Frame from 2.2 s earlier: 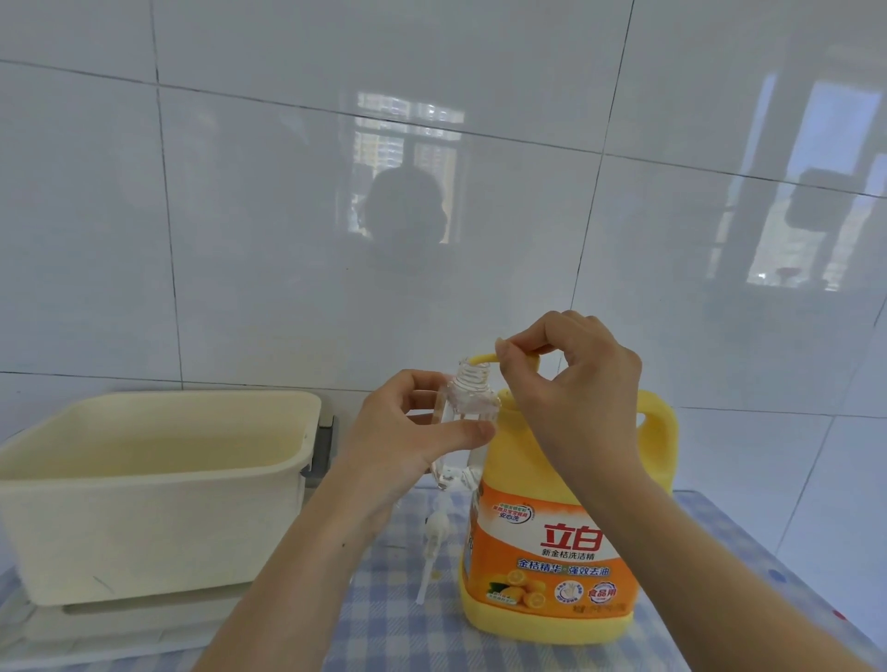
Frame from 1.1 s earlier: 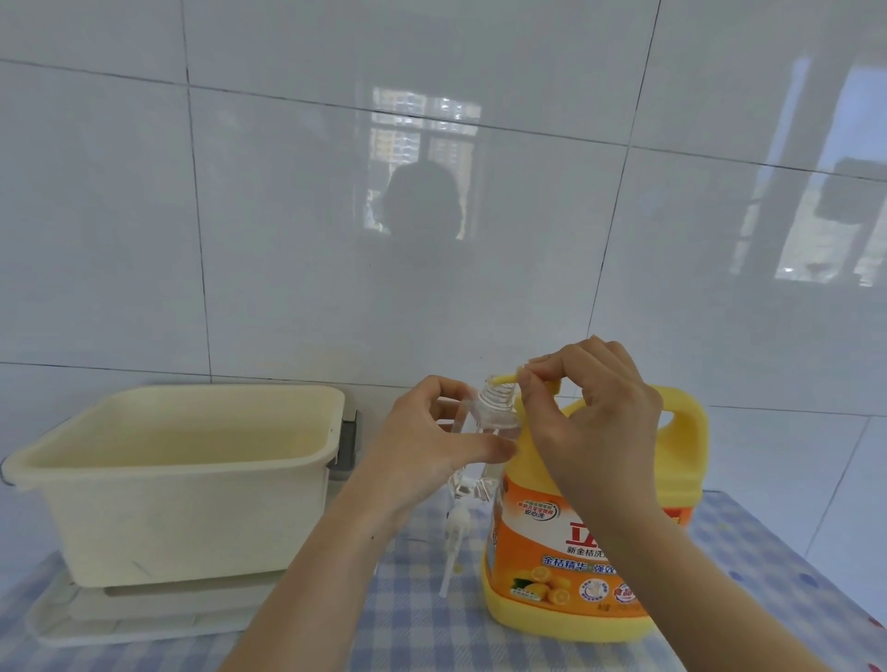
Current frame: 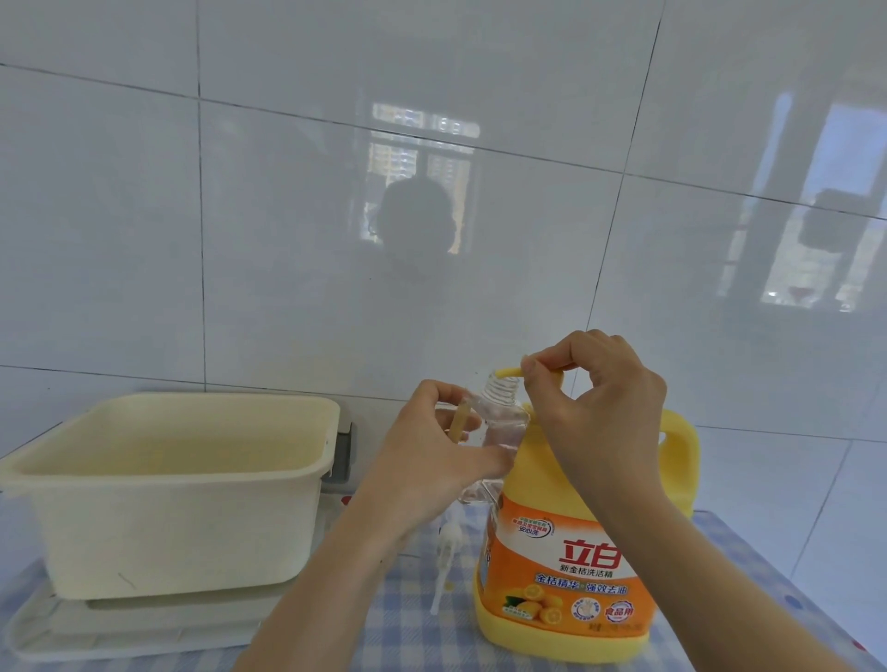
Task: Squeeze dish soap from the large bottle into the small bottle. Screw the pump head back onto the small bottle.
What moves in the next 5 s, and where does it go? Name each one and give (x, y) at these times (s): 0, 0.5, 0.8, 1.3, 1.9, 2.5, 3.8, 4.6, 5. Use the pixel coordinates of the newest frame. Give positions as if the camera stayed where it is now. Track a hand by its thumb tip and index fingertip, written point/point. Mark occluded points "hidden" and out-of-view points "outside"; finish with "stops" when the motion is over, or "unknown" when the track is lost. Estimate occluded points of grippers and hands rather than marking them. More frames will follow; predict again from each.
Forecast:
small clear square bottle: (489, 438) (480, 440) (470, 441) (469, 440) (464, 456) (472, 444) (474, 446) (423, 506) (365, 606)
left hand: (531, 456)/(478, 396) (528, 428)/(509, 408) (495, 439)/(479, 409) (497, 432)/(471, 403) (492, 455)/(467, 421) (495, 444)/(472, 410) (496, 446)/(470, 409) (434, 519)/(415, 466) (379, 625)/(354, 561)
right hand: (533, 359)/(538, 378) (533, 358)/(539, 377) (532, 358)/(539, 378) (529, 362)/(534, 381) (525, 390)/(529, 409) (530, 360)/(537, 381) (529, 371)/(532, 389) (540, 407)/(524, 396) (447, 532)/(439, 524)

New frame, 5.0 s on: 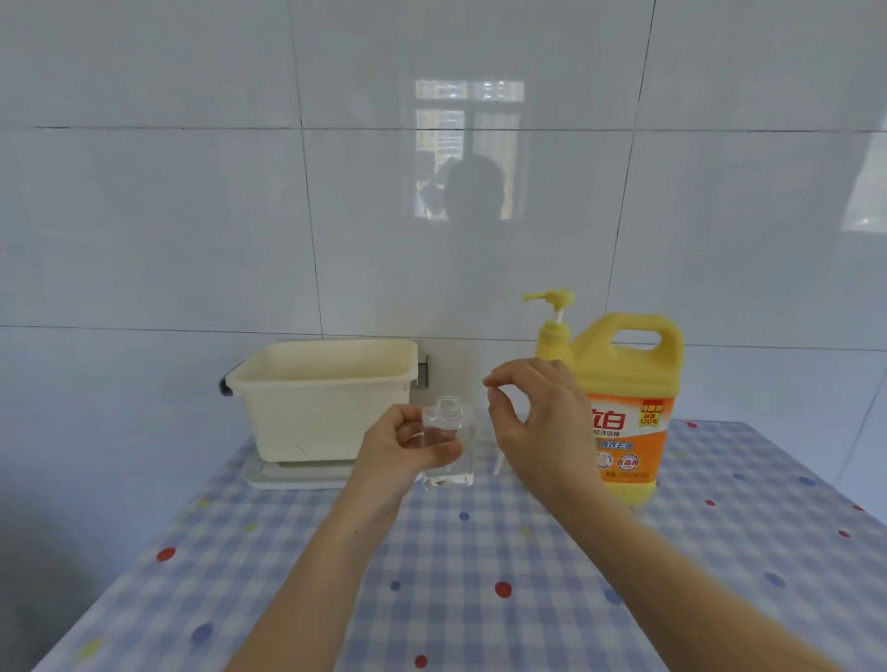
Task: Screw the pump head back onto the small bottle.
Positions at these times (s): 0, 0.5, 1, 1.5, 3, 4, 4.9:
small clear square bottle: (448, 445) (428, 472) (410, 475) (412, 473) (412, 472) (418, 468) (436, 429)
white pump head with tube: hidden hidden hidden hidden hidden (464, 343) (441, 373)
left hand: (457, 454)/(438, 421) (443, 478)/(420, 448) (432, 471)/(404, 439) (430, 481)/(411, 450) (431, 477)/(412, 451) (437, 466)/(425, 442) (454, 418)/(449, 405)
right hand: (494, 392)/(488, 386) (494, 442)/(485, 437) (466, 443)/(454, 429) (442, 420)/(445, 406) (435, 423)/(448, 407) (459, 351)/(466, 330) (444, 381)/(432, 369)

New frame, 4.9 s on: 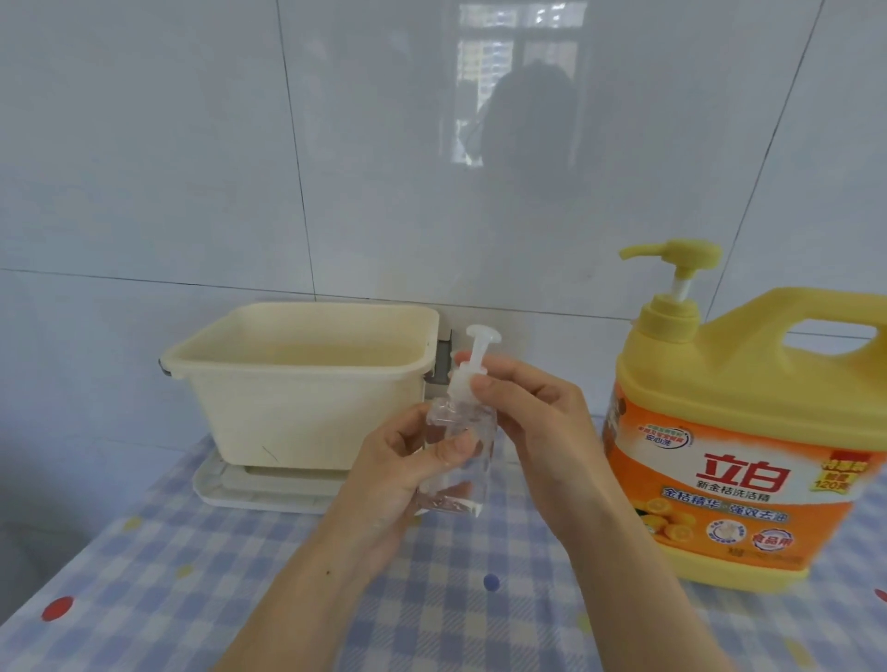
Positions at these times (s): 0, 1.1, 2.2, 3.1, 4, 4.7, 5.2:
small clear square bottle: (456, 457) (456, 459) (460, 461) (465, 465) stops
white pump head with tube: (468, 380) (470, 389) (471, 393) (480, 394) stops
left hand: (485, 448)/(479, 416) (495, 456)/(479, 419) (486, 459)/(481, 419) (500, 465)/(487, 424) (495, 472)/(494, 426) (504, 466)/(500, 433) (498, 463)/(494, 427)
right hand: (472, 384)/(454, 363) (461, 400)/(434, 387) (473, 393)/(441, 374) (459, 409)/(452, 384) (467, 412)/(458, 401) (466, 406)/(454, 394) (467, 401)/(452, 398)

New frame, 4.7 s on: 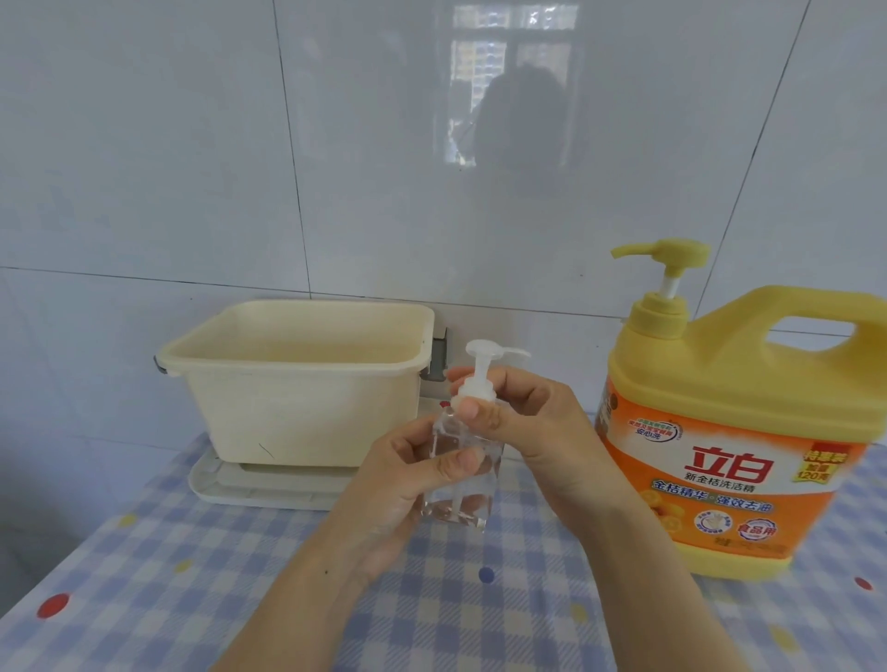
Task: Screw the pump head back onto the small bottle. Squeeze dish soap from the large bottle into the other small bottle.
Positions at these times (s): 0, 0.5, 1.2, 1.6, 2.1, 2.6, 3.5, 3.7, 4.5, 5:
small clear square bottle: (464, 467) (462, 464) (456, 459) (463, 475) (464, 460) (473, 470) (318, 515) (318, 519) (302, 517) (302, 517)
white pump head with tube: (477, 389) (479, 392) (469, 385) (470, 390) (462, 381) (471, 409) (305, 465) (302, 466) stops
left hand: (499, 459)/(495, 428) (493, 456)/(489, 422) (484, 442)/(476, 414) (497, 466)/(495, 442) (494, 444)/(479, 418) (507, 466)/(481, 437) (334, 515)/(308, 478) (336, 511)/(290, 448) (533, 467)/(551, 422) (519, 451)/(516, 427)
right hand: (462, 400)/(450, 389) (463, 396)/(448, 393) (460, 394)/(449, 385) (461, 389)/(437, 392) (444, 385)/(441, 385) (423, 359)/(431, 345) (413, 495)/(395, 486) (444, 489)/(422, 481) (568, 445)/(542, 381) (603, 453)/(580, 413)

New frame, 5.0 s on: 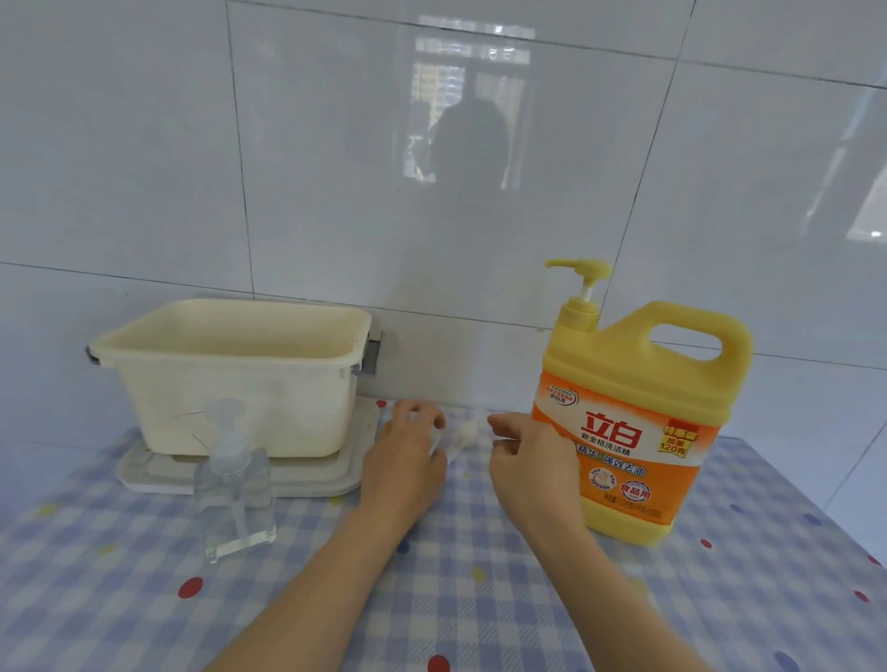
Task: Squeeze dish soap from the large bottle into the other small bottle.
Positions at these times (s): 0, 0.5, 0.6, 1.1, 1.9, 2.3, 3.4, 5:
small clear square bottle: hidden (447, 384) (459, 374) (479, 394) (487, 363) (487, 341) (496, 335) (498, 339)
large yellow dish soap bottle: (628, 418) (628, 418) (628, 418) (619, 424) (609, 437) (601, 443) (599, 455) (602, 455)
left hand: (443, 442)/(441, 420) (455, 359)/(426, 342) (468, 352)/(437, 335) (486, 368)/(489, 363) (506, 366)/(507, 327) (516, 348)/(513, 295) (563, 307)/(534, 281) (485, 395)/(499, 323)
right hand: (510, 440)/(494, 407) (551, 305)/(522, 288) (579, 279)/(559, 251) (583, 256)/(604, 271) (651, 302)/(660, 327) (641, 299)/(648, 309) (551, 257)/(528, 266) (555, 268)/(539, 286)

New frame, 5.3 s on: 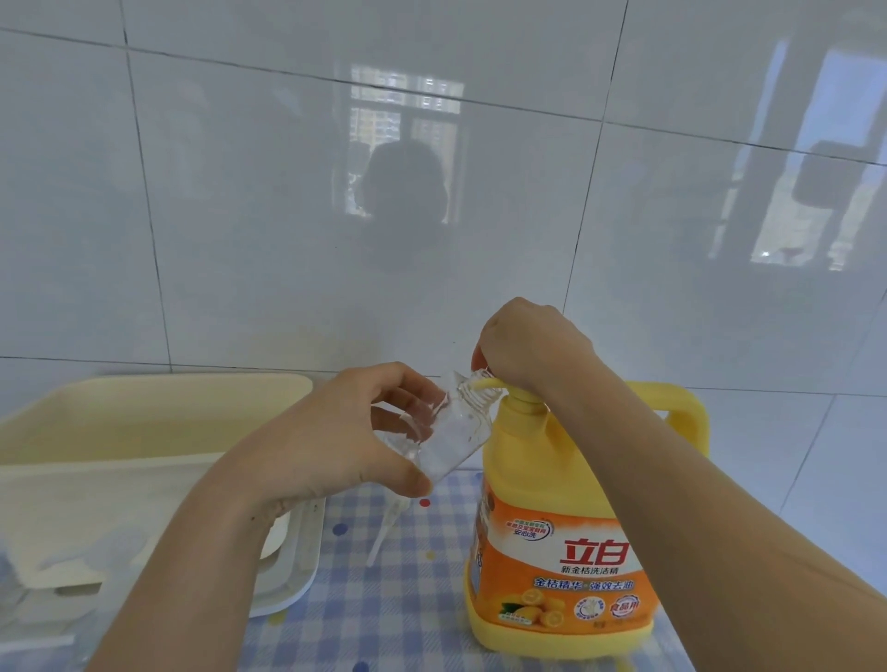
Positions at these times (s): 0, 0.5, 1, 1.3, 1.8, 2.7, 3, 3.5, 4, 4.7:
small clear square bottle: (446, 432) (455, 415) (455, 418) (447, 439) (456, 427) (448, 444) (451, 444) (459, 425) (449, 445) (459, 422)
left hand: (427, 498)/(449, 409) (452, 479)/(455, 394) (440, 491)/(460, 395) (420, 508)/(447, 414) (445, 506)/(461, 408) (421, 514)/(451, 425) (427, 512)/(457, 425) (445, 493)/(464, 406) (430, 510)/(455, 423) (449, 481)/(463, 400)
right hand: (503, 341)/(478, 353) (511, 314)/(485, 327) (513, 318)/(486, 332) (508, 343)/(498, 358) (509, 313)/(485, 325) (508, 336)/(493, 348) (505, 335)/(488, 340) (506, 312)/(486, 314) (503, 343)/(482, 341) (505, 306)/(484, 307)

